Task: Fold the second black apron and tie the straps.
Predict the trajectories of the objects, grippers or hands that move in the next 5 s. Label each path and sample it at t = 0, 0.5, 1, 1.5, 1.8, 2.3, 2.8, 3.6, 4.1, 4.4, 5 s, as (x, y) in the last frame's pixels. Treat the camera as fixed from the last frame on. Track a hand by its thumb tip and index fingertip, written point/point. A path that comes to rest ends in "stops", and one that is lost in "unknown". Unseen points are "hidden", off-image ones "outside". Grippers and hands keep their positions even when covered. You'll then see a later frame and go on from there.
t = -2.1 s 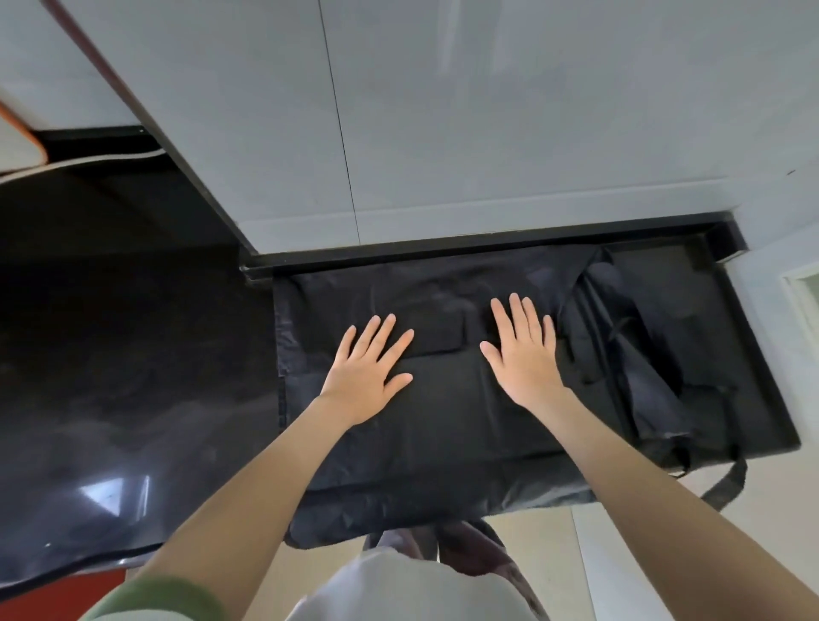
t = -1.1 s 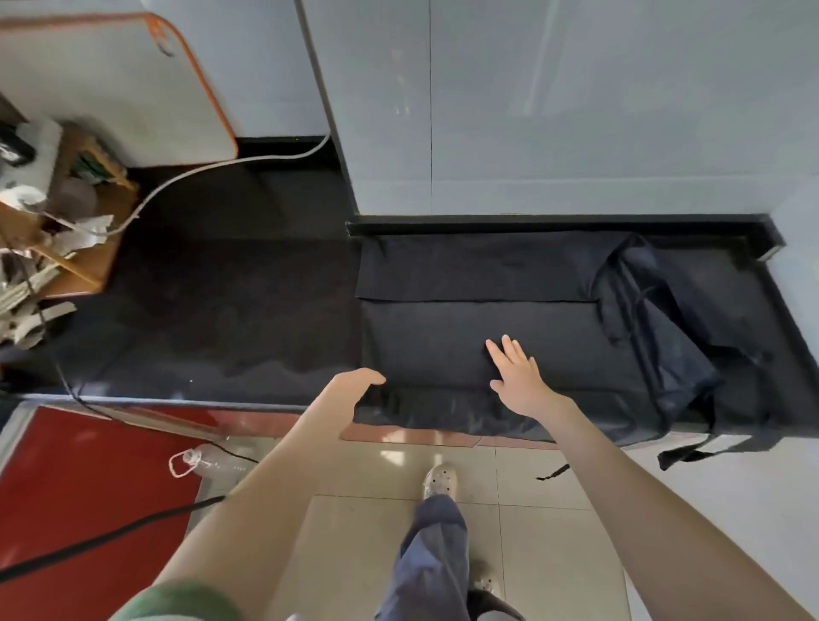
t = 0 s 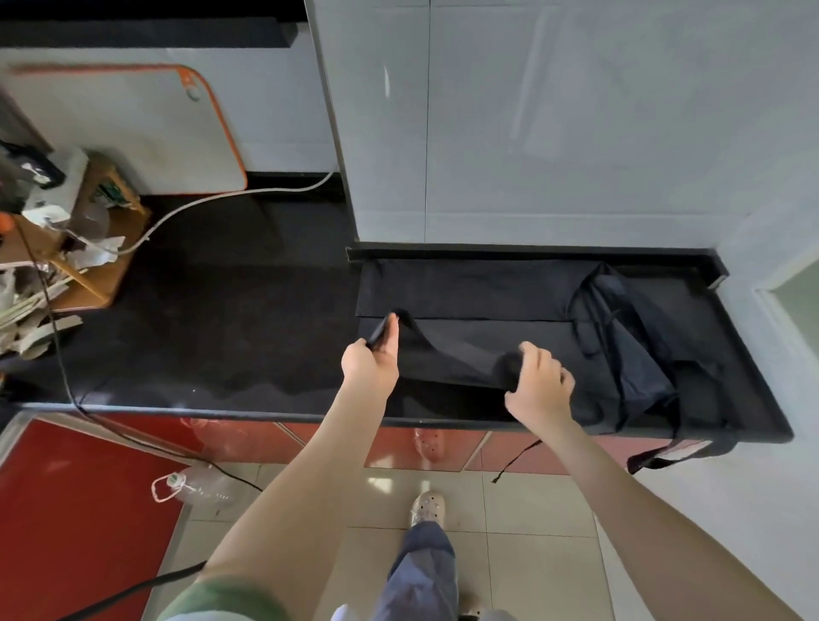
black apron with gold cutlery print: (514, 335) (509, 321) (500, 330) (495, 343) (480, 345) (465, 343) (452, 330) (455, 330) (456, 334) (457, 336) (474, 333)
left hand: (369, 338)/(378, 328) (299, 362)/(344, 358) (483, 329)/(478, 297) (478, 348)/(481, 301) (461, 348)/(462, 300) (508, 347)/(504, 301) (502, 344)/(502, 293) (514, 385)/(505, 322) (527, 414)/(539, 356) (542, 363)/(541, 337) (556, 356)/(551, 294)
right hand: (513, 392)/(523, 348) (561, 338)/(559, 331) (552, 335)/(554, 321) (585, 349)/(565, 335) (582, 323)/(585, 326) (574, 369)/(581, 351) (569, 330)/(578, 326) (568, 397)/(578, 399) (584, 409)/(592, 408) (645, 389)/(661, 368) (704, 319)/(697, 327)

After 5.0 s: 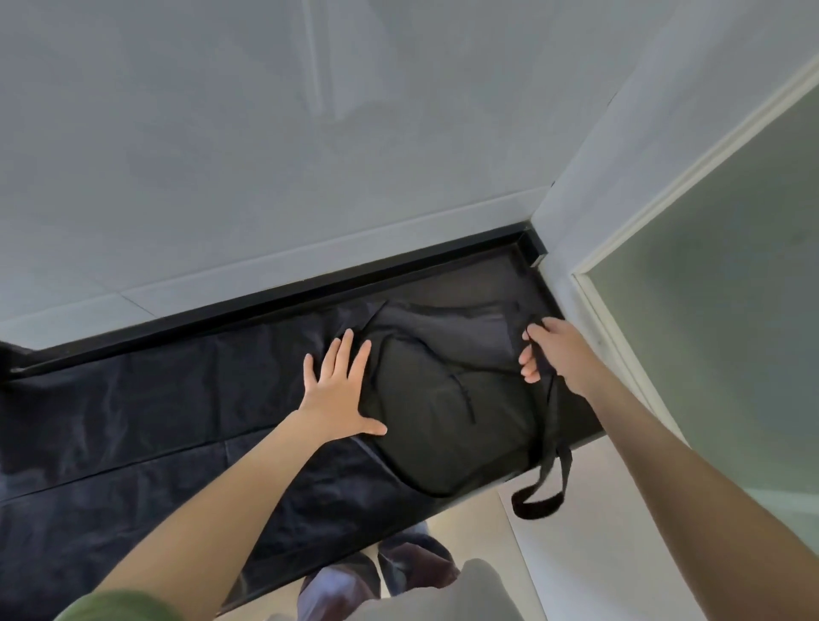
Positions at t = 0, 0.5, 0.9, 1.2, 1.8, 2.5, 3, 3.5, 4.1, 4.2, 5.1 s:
black apron with gold cutlery print: (269, 442) (269, 427) (264, 432) (263, 438) (272, 436) (289, 435) (287, 432) (261, 443) (244, 442) (247, 440) (271, 432)
left hand: (386, 422)/(364, 337) (377, 361)/(366, 362) (397, 385)/(386, 387) (325, 352)/(317, 357) (256, 362)/(253, 363) (280, 392)/(242, 343) (346, 424)/(327, 369) (369, 352)/(396, 374) (200, 375)/(219, 371) (185, 383)/(203, 381) (312, 411)/(295, 366)
right hand: (529, 331)/(525, 342) (487, 330)/(522, 280) (425, 403)/(430, 337) (433, 413)/(447, 336) (328, 397)/(334, 387) (478, 391)/(515, 353) (509, 401)/(520, 404) (373, 375)/(366, 382) (365, 391)/(380, 343) (367, 400)/(382, 356) (435, 400)/(449, 382)

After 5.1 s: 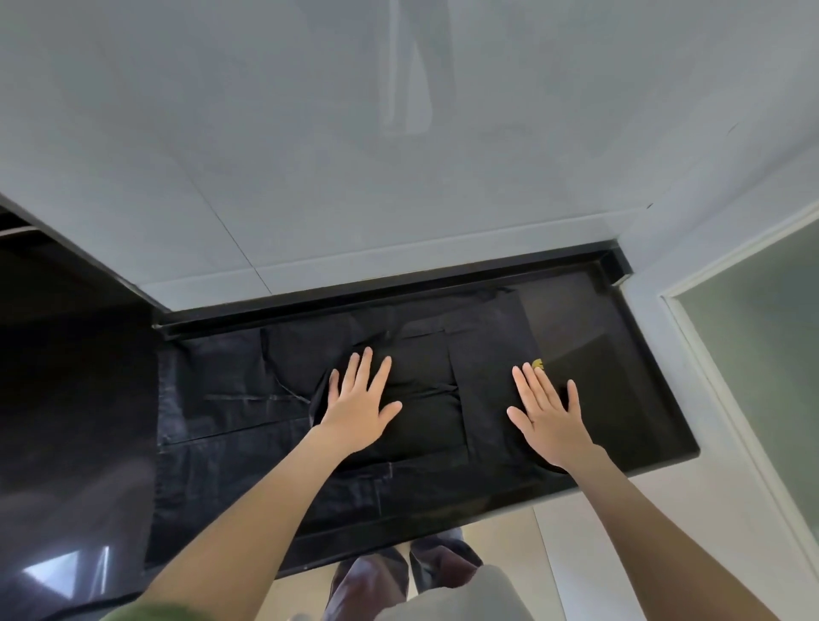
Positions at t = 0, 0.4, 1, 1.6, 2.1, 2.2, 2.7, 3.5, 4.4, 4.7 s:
black apron with gold cutlery print: (356, 412) (359, 414) (358, 413) (352, 417) (350, 419) (349, 420) (347, 427) (357, 417) (366, 419) (365, 414)
left hand: (397, 397)/(384, 353) (309, 357)/(302, 327) (359, 432)/(340, 354) (358, 432)/(333, 351) (357, 431)/(334, 351) (357, 430)/(333, 351) (357, 431)/(342, 355) (329, 366)/(337, 341) (317, 357)/(304, 310) (312, 339)/(303, 325)
right hand: (512, 403)/(522, 388) (438, 361)/(434, 331) (392, 408)/(391, 393) (455, 365)/(443, 378) (453, 358)/(457, 363) (445, 350)/(441, 362) (410, 319)/(415, 327) (438, 400)/(427, 396) (422, 329)/(407, 293) (422, 312)/(418, 306)

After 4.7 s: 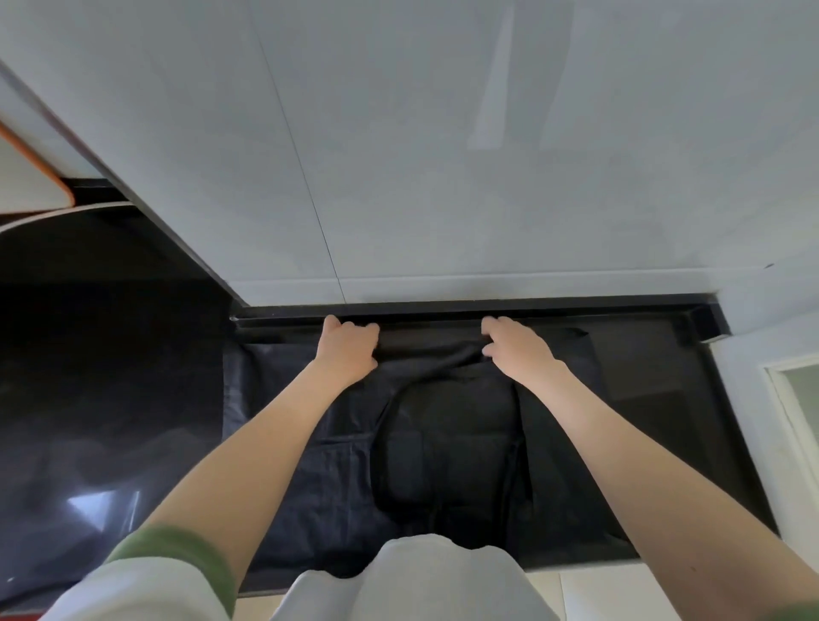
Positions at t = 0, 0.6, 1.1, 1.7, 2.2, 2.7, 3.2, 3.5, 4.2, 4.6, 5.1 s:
black apron with gold cutlery print: (420, 438) (415, 389) (418, 400) (411, 426) (400, 438) (403, 434) (443, 427) (460, 428) (474, 431) (466, 430) (462, 410)
left hand: (376, 353)/(369, 336) (360, 353)/(384, 327) (383, 384)/(380, 367) (388, 455)/(382, 438) (496, 436)/(509, 396) (504, 450)/(504, 416) (460, 416)/(452, 376) (370, 417)/(360, 377) (279, 454)/(266, 449) (275, 439)/(270, 433) (283, 447)/(273, 446)
right hand: (492, 342)/(488, 334) (447, 432)/(454, 387) (441, 504)/(459, 522) (606, 398)/(623, 410) (606, 434)/(598, 431) (611, 445)/(634, 410) (546, 409)/(553, 385) (557, 408)/(577, 379) (388, 413)/(398, 375) (340, 429)/(355, 401) (345, 442)/(346, 403)

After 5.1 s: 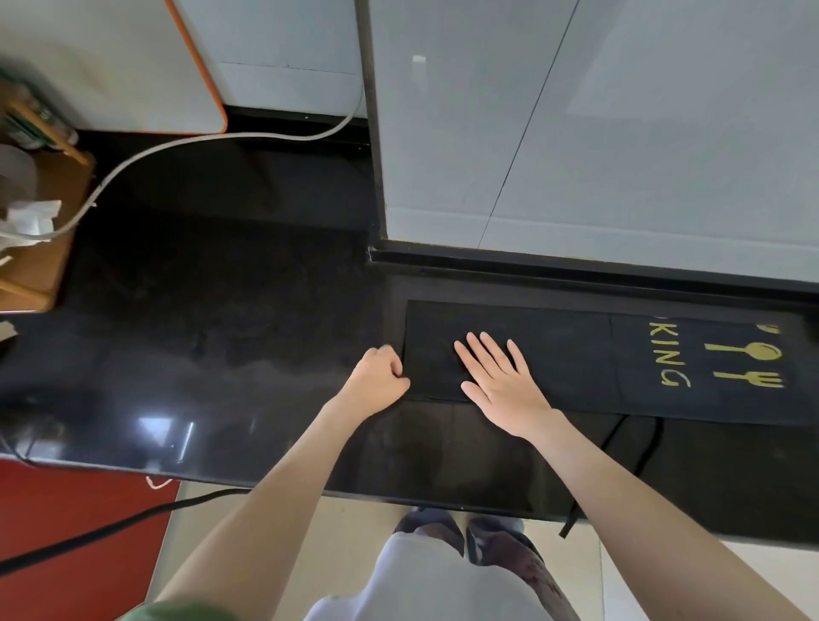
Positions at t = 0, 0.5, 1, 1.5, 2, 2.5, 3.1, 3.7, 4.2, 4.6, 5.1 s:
black apron with gold cutlery print: (595, 362) (613, 364) (623, 364) (627, 364) (657, 366) (652, 367) (646, 364) (643, 366) (643, 367) (651, 367) (695, 370)
left hand: (407, 374)/(399, 371) (453, 338)/(445, 357) (493, 347)/(498, 312) (471, 339)/(450, 316) (534, 327)/(528, 344) (538, 355)/(549, 318) (588, 379)/(574, 333) (591, 381)/(577, 331) (578, 367)/(566, 326) (518, 344)/(501, 311) (595, 337)/(591, 353)
right hand: (466, 379)/(464, 345) (464, 338)/(450, 335) (498, 354)/(521, 326) (500, 356)/(517, 319) (532, 333)/(510, 332) (546, 358)/(575, 332) (596, 383)/(605, 369) (658, 428)/(665, 423) (644, 423)/(651, 413) (559, 369)/(550, 342) (603, 341)/(587, 334)

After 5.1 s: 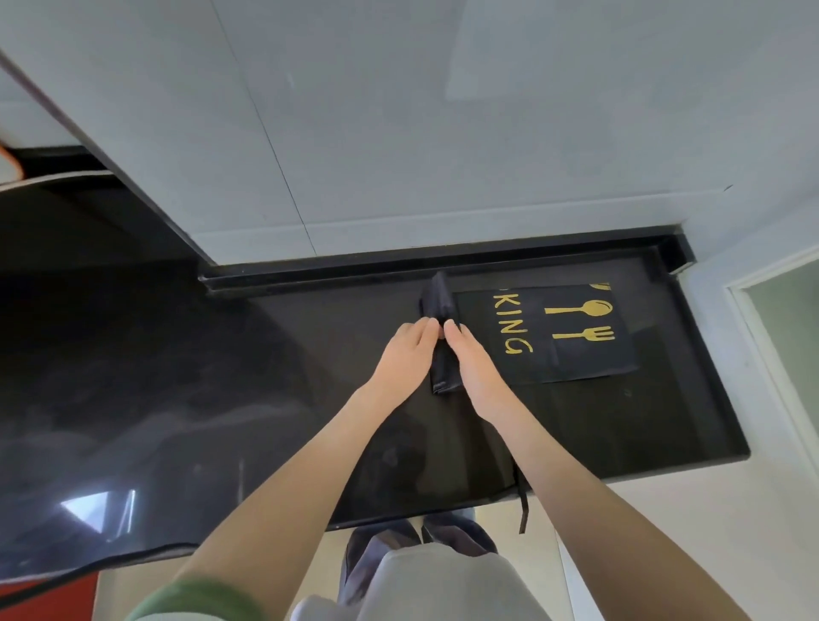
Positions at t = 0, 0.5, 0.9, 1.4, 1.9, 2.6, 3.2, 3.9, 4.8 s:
black apron with gold cutlery print: (527, 335) (532, 334) (527, 323) (524, 332) (503, 349) (500, 363) (499, 361) (497, 379) (498, 385)
left hand: (434, 324)/(440, 339) (468, 345)/(472, 307) (471, 347)/(473, 309) (436, 351)/(457, 333) (474, 349)/(460, 343) (464, 362)/(447, 336) (461, 368)/(439, 352) (492, 378)/(484, 321) (503, 389)/(500, 331)
right hand: (442, 326)/(433, 322) (476, 352)/(486, 327) (471, 388)/(477, 351) (525, 369)/(516, 381) (527, 385)/(526, 378) (553, 408)/(553, 412) (545, 402)/(540, 364) (535, 345)/(561, 328) (505, 369)/(513, 344)

